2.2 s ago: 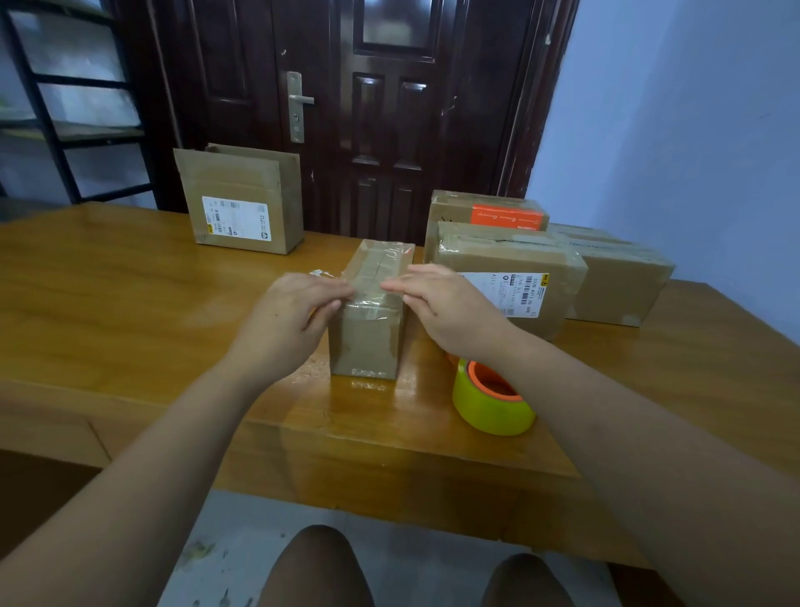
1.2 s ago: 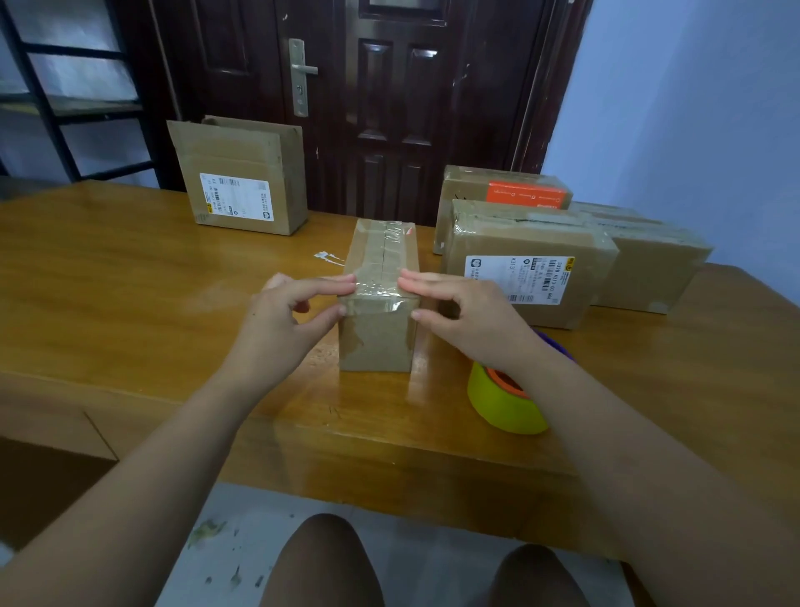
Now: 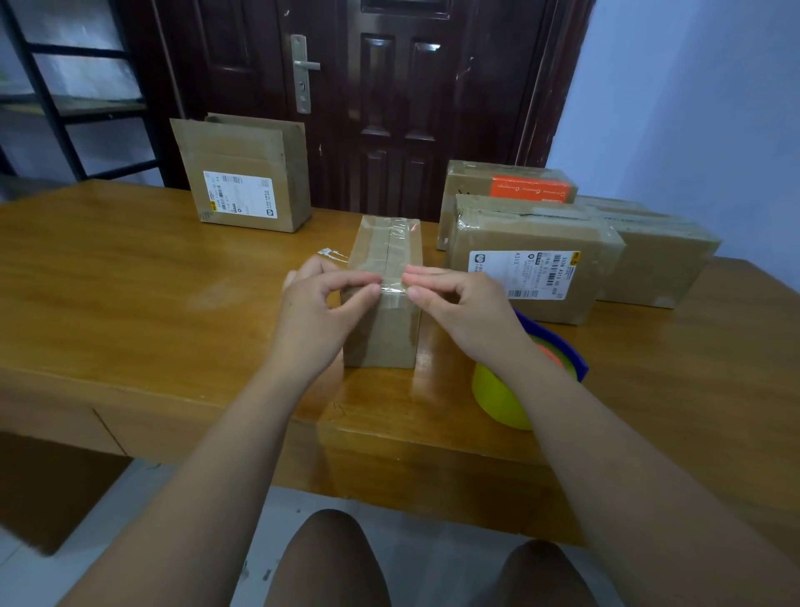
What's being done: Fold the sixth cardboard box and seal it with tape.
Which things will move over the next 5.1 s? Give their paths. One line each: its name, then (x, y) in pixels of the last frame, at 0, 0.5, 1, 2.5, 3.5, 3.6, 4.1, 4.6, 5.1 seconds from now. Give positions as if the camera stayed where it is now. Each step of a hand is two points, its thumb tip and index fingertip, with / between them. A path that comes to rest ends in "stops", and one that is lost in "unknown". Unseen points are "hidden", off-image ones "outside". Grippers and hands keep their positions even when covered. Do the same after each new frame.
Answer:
blue and orange tape dispenser with yellow roll: (522, 379) (522, 379) (522, 379) (516, 368) (564, 275) (566, 284) (548, 299) (530, 296) (495, 286)
left hand: (376, 279)/(381, 268) (363, 299)/(371, 261) (373, 302)/(371, 282) (369, 327)/(366, 283) (573, 271)/(507, 235) (570, 271)/(522, 256) (479, 246)/(466, 220) (389, 248)/(373, 225) (326, 263)/(339, 260)
right hand: (406, 285)/(397, 274) (410, 293)/(399, 268) (404, 299)/(399, 265) (517, 368)/(524, 339) (528, 298)/(582, 237) (529, 314)/(584, 249) (522, 322)/(581, 258) (517, 329)/(548, 249) (494, 316)/(512, 222)

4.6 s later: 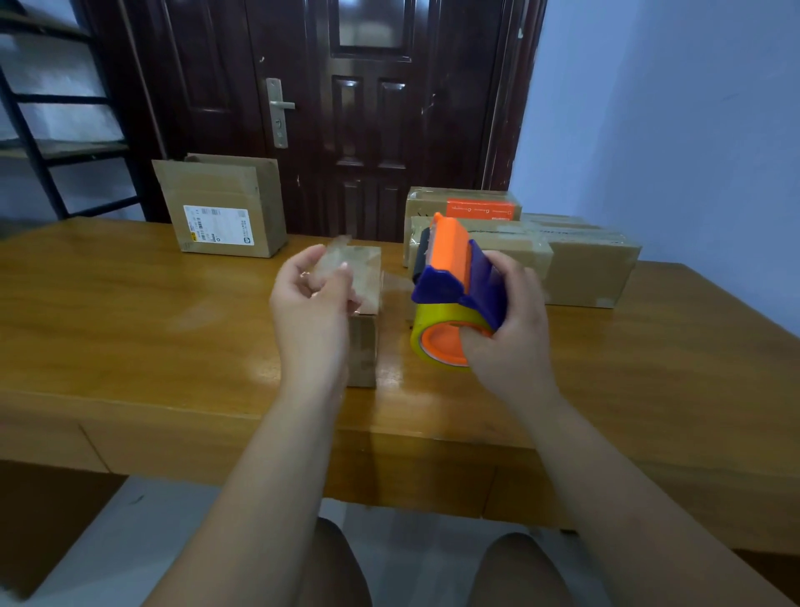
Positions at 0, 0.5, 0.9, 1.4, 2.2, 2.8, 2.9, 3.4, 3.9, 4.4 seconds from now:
small cardboard box with yellow fragile sticker: (360, 315) (360, 315) (360, 315) (360, 315) (360, 315) (350, 308) (350, 309) (357, 308) (360, 310) (360, 296)
blue and orange tape dispenser with yellow roll: (455, 295) (422, 288) (415, 292) (422, 305) (404, 329) (412, 329) (419, 326) (436, 332) (467, 357) (457, 335)
left hand: (340, 262)/(325, 244) (289, 278)/(300, 275) (275, 285)/(269, 273) (281, 286)/(249, 251) (302, 308)/(299, 302) (361, 339)/(354, 299) (358, 335)/(354, 302) (359, 328)/(355, 301) (358, 311)/(361, 289) (380, 366)/(377, 298)
right hand: (454, 326)/(471, 258) (434, 315)/(441, 237) (430, 317)/(434, 241) (441, 324)/(439, 260) (422, 344)/(417, 289) (422, 339)/(426, 286) (429, 337)/(436, 279) (432, 327)/(425, 257) (449, 349)/(430, 286) (419, 320)/(392, 288)

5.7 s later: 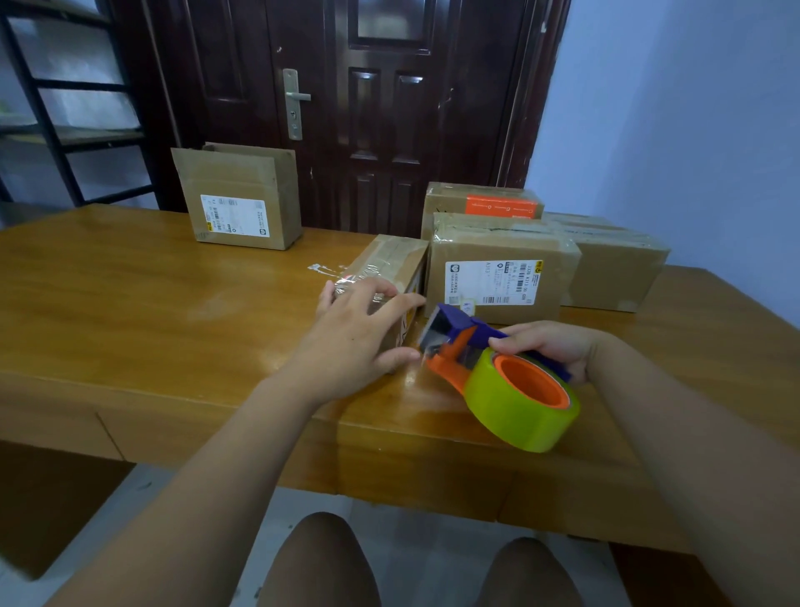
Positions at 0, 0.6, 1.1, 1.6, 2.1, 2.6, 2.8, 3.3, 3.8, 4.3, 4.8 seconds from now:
small cardboard box with yellow fragile sticker: (385, 285) (385, 294) (381, 297) (375, 301) (366, 307) stops
blue and orange tape dispenser with yellow roll: (506, 382) (516, 379) (517, 371) stops
left hand: (419, 348)/(419, 292) (393, 336)/(403, 265) (381, 332)/(402, 281) (377, 310)/(389, 265) (308, 297)/(334, 279) (329, 312)/(336, 295) (332, 316)/(335, 301) (334, 313)/(334, 303) (347, 281)/(355, 286) (352, 316)/(354, 286) (365, 324)/(350, 297)
right hand: (487, 349)/(466, 360) (495, 347)/(486, 357) (494, 337)/(491, 343) (425, 283)/(405, 256) (406, 303)/(384, 283) (403, 312)/(381, 286) (401, 313)/(382, 286) (394, 312)/(382, 284) (393, 285)/(383, 292) (388, 309)/(385, 283) (387, 314)/(387, 284)

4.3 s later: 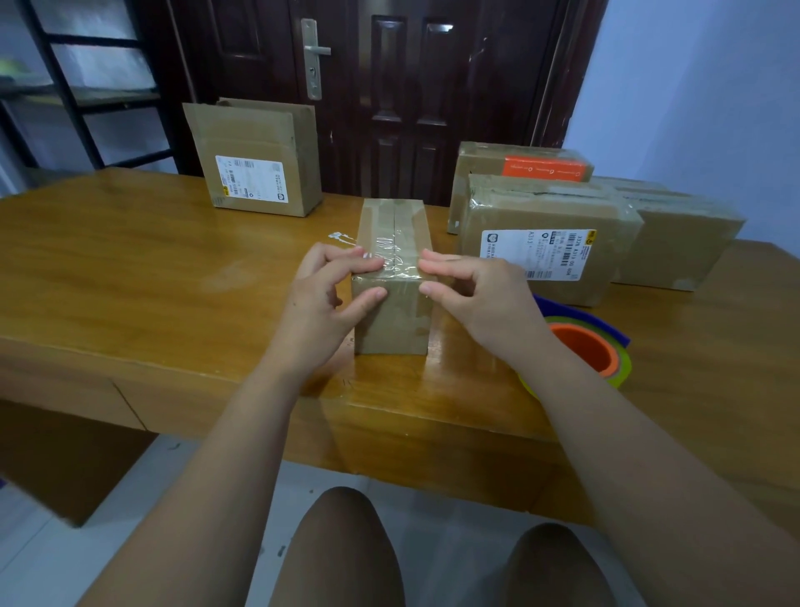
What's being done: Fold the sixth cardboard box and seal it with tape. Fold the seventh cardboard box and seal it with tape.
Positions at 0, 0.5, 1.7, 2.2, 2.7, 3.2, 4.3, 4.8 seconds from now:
small cardboard box with yellow fragile sticker: (394, 278) (393, 276) (314, 153) (515, 100) (749, 94) outside (678, 281) (679, 278)
left hand: (379, 288)/(381, 254) (393, 298)/(377, 267) (406, 228)/(237, 174) (535, 204)/(441, 143) (786, 152)/(691, 12) outside (667, 254)/(718, 220) (651, 205)/(649, 192)
right hand: (419, 282)/(415, 252) (418, 288)/(417, 253) (385, 284)/(385, 211) (620, 185)/(632, 140) (725, 232)/(755, 221) outside (730, 279)/(777, 241) (691, 228)/(699, 182)

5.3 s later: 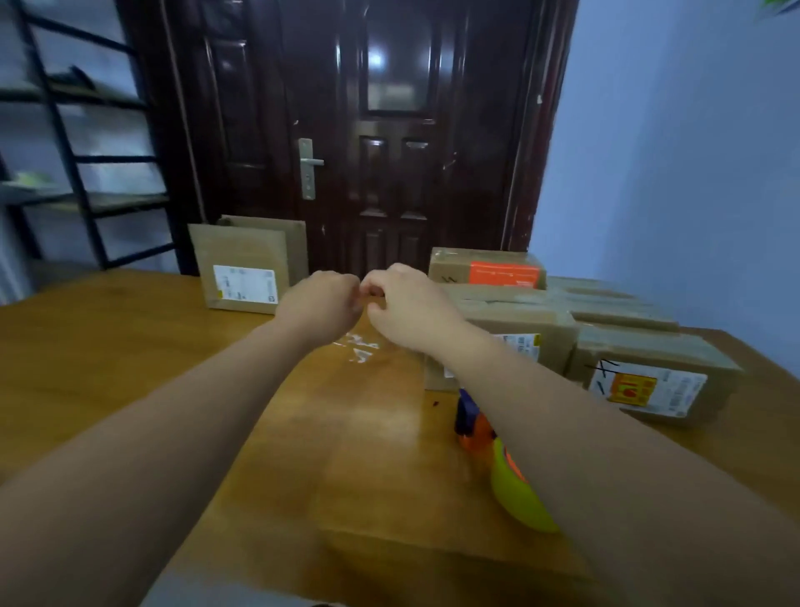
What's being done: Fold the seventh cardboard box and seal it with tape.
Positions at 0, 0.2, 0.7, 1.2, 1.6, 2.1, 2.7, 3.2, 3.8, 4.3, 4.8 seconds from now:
blue and orange tape dispenser with yellow roll: (512, 469) (512, 469) (512, 469) (512, 469) (512, 469) (512, 469) (512, 469) (512, 469) (512, 469) (512, 469) (534, 466)
cardboard box with top flaps and white label: (250, 265) (250, 265) (270, 271) (258, 275) (311, 330) (353, 383) (370, 387) (373, 388) (375, 399) (369, 400) (364, 399)
left hand: (354, 293)/(349, 305) (289, 285)/(291, 286) (259, 257)/(262, 220) (263, 251)/(272, 240) (315, 286)/(314, 287) (383, 368)/(381, 364) (282, 346)/(274, 330) (291, 346)/(284, 354) (288, 351)/(270, 333) (393, 356)/(379, 328) (408, 373)/(382, 352)
right hand: (370, 297)/(355, 289) (322, 302)/(313, 282) (307, 285)/(308, 250) (302, 275)/(305, 229) (321, 288)/(346, 231) (380, 370)/(387, 342) (411, 366)/(423, 354) (440, 355)/(439, 347) (439, 367)/(449, 300) (435, 355)/(419, 344) (538, 446)/(533, 426)

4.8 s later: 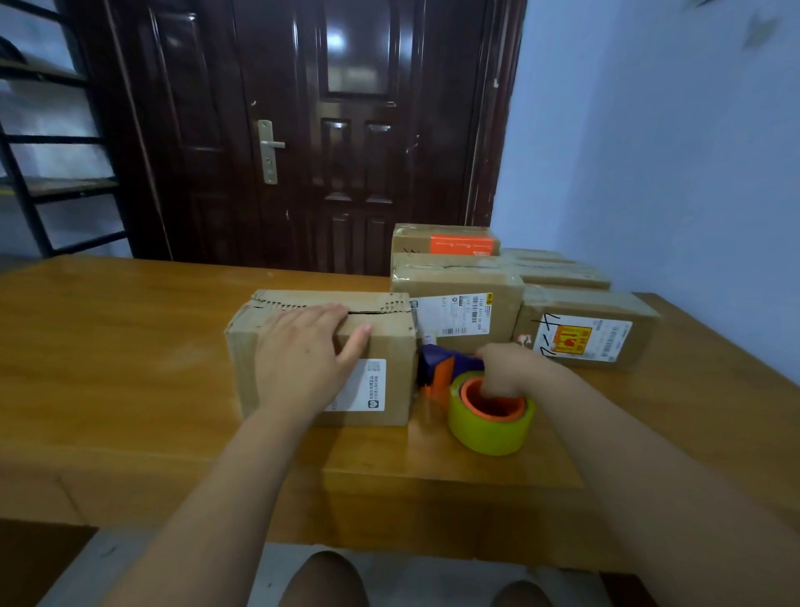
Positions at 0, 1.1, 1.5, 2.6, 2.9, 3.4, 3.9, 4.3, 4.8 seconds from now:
blue and orange tape dispenser with yellow roll: (481, 403) (523, 308) (512, 256) (446, 273) (428, 271) (407, 269) (393, 271) (402, 255) (402, 256)
cardboard box with top flaps and white label: (328, 359) (371, 367) (450, 385) (446, 376) stops
left hand: (365, 322)/(341, 309) (437, 350)/(392, 318) (446, 292)/(458, 299) (393, 269)/(399, 274) (380, 272)/(394, 278) (360, 296)/(375, 307) (356, 294)/(363, 297) (357, 283)/(364, 290) (351, 302)/(357, 306)
right hand: (485, 387)/(482, 372) (499, 315)/(479, 319) (505, 263)/(516, 266) (441, 273)/(467, 202) (436, 309)/(441, 271) (417, 284)/(425, 264) (403, 288)/(389, 246) (415, 281)/(411, 236) (422, 282)/(426, 231)

